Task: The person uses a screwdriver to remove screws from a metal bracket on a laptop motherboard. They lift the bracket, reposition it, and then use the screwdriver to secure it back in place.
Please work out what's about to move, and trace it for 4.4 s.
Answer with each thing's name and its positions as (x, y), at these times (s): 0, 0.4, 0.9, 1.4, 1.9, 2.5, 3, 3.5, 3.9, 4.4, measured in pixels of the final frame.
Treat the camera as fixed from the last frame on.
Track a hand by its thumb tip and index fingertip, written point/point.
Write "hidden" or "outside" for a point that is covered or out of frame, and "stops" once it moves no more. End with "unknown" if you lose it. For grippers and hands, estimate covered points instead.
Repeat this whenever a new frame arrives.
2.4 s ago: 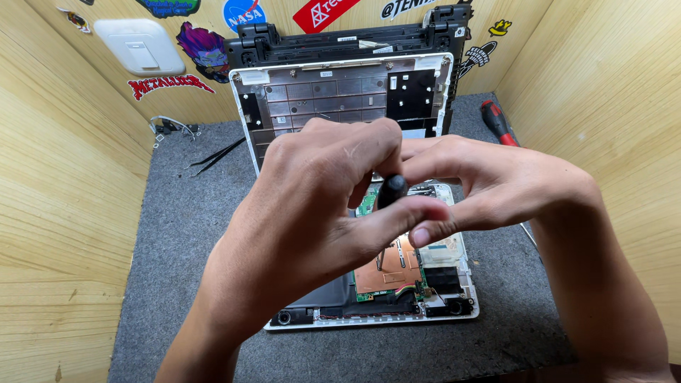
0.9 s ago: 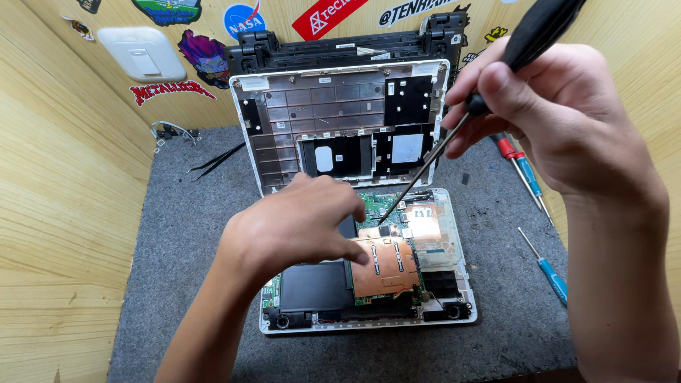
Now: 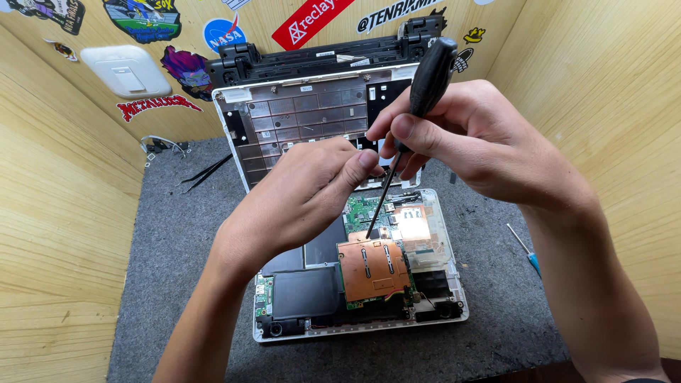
black-handled screwdriver: (405, 138) (369, 166) (357, 177) (358, 177) (350, 181) (373, 189) (366, 156) (379, 188) (376, 179) (387, 176)
left hand: (373, 155)/(351, 192) (327, 153)/(364, 110) (365, 145)/(385, 106) (366, 143)/(385, 114) (369, 146)/(360, 137) (372, 155)/(405, 145) (381, 135)/(370, 142) (407, 176)/(392, 167) (413, 162)/(375, 142) (424, 192)/(394, 99)
right hand: (392, 125)/(370, 137) (349, 180)/(346, 167) (351, 163)/(386, 172) (347, 173)/(371, 178) (337, 182)/(360, 178) (368, 198)/(360, 191) (385, 166)/(358, 158) (400, 200)/(408, 203) (363, 199)/(378, 194) (356, 211)/(356, 216)

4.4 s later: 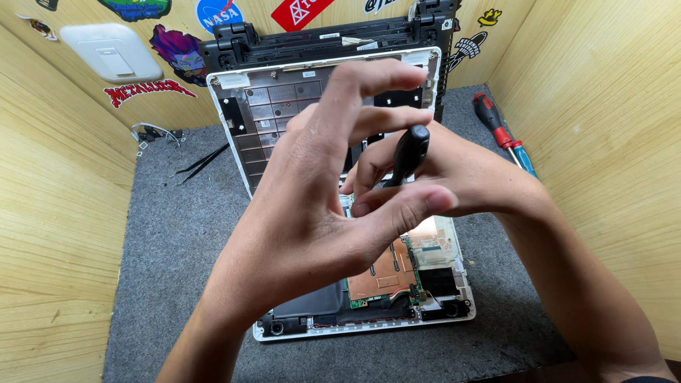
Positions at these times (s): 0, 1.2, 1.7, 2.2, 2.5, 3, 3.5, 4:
black-handled screwdriver: (400, 173) (381, 168) (375, 180) (375, 180) (374, 181) (373, 178) (387, 184) (389, 174)
left hand: (453, 199)/(420, 90) (397, 163)/(429, 142) (412, 158)/(403, 138) (412, 158)/(402, 140) (410, 160)/(404, 141) (416, 167)/(411, 128) (429, 167)/(380, 137) (404, 152)/(394, 115)
right hand: (367, 211)/(365, 216) (377, 192)/(389, 196) (377, 193)/(415, 198) (378, 193)/(421, 196) (375, 196)/(399, 204) (376, 196)/(363, 196) (377, 212)/(366, 203) (382, 193)/(398, 197)

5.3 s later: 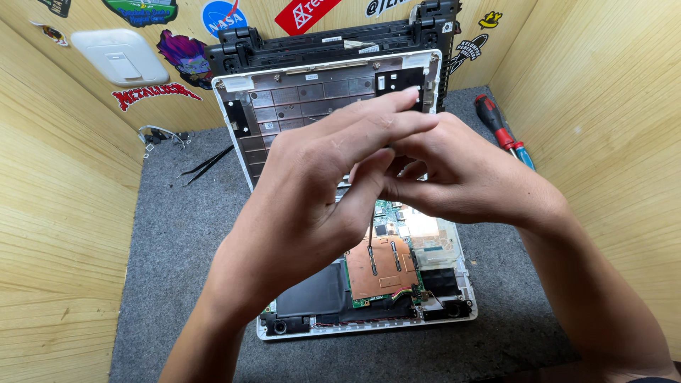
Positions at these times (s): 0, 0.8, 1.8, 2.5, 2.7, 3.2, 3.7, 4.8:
black-handled screwdriver: (375, 207) (362, 193) (354, 179) (371, 185) (371, 189) (406, 157) (557, 54) (472, 122)
left hand: (383, 159)/(434, 120) (425, 170)/(371, 172) (380, 153)/(385, 131) (383, 161)/(411, 123) (391, 162)/(376, 155) (369, 136)/(374, 92) (375, 187)/(392, 181) (405, 155)/(406, 110)
right hand: (377, 178)/(379, 187) (376, 198)/(370, 167) (398, 167)/(387, 137) (366, 204)/(426, 165) (368, 198)/(387, 198) (407, 171)/(400, 148) (616, 11)/(572, 23) (461, 60)/(462, 85)

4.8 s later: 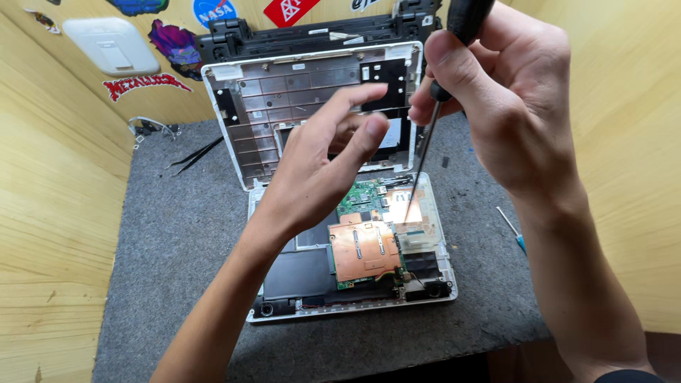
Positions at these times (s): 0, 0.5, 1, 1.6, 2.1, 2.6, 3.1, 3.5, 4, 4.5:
black-handled screwdriver: (441, 91) (479, 199) (453, 216) (438, 191) stops
copper heatsink bracket plate: (364, 249) (373, 246) (370, 231) (369, 228) (366, 233) (363, 230) stops
green laptop motherboard: (363, 233) (371, 231) (370, 218) (368, 215) (366, 220) (364, 217) stops
left hand: (381, 123)/(386, 90) (360, 280)/(372, 238) (360, 265)/(358, 220) (359, 266)/(353, 230) (336, 234)/(340, 217) (348, 258)/(343, 215) (345, 267)/(341, 215) (344, 263)/(341, 213) (353, 258)/(339, 212) (355, 259)/(344, 208)
right hand: (429, 34)/(433, 61) (451, 169)/(450, 171) (432, 188)/(434, 171) (381, 232)/(390, 214) (372, 274)/(369, 207) (372, 263)/(373, 218) (367, 271)/(367, 211) (361, 265)/(375, 209) (364, 260)/(379, 206) (367, 268)/(387, 210)

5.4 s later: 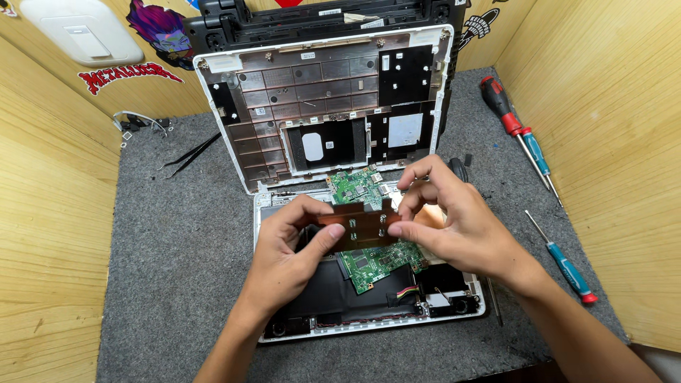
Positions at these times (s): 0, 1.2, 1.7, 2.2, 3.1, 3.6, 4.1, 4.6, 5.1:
copper heatsink bracket plate: (362, 228) (365, 197) (342, 215) (345, 216) (350, 204) (352, 207) (353, 209) (350, 211) (341, 201)
left hand: (339, 228)/(334, 222) (310, 209)/(284, 165) (324, 214)/(327, 184) (332, 215)/(335, 200) (330, 222)/(325, 208) (332, 223)/(337, 208) (335, 226)/(340, 211) (337, 226)/(344, 211) (319, 210)/(327, 198)
right hand: (391, 230)/(403, 191) (417, 220)/(396, 222) (362, 287)/(334, 227) (376, 216)/(383, 142) (377, 245)/(412, 223) (363, 241)/(361, 217) (366, 247)/(368, 210) (373, 240)/(382, 224) (366, 238)/(363, 232)

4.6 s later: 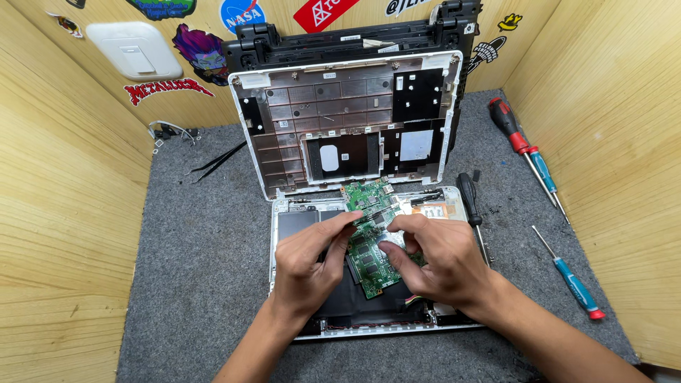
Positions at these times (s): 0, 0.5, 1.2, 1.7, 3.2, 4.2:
copper heatsink bracket plate: (364, 216) (356, 206) (339, 205) (322, 199) (389, 231) (382, 244)
left hand: (351, 230)/(359, 216) (336, 214)/(344, 203) (325, 212)/(320, 198) (307, 205)/(304, 194) (351, 226)/(350, 272) (355, 235)/(355, 219)
right hand: (385, 245)/(394, 230) (377, 243)/(375, 237) (408, 209)/(404, 197) (377, 248)/(370, 191) (409, 208)/(403, 189) (403, 225)/(393, 194)

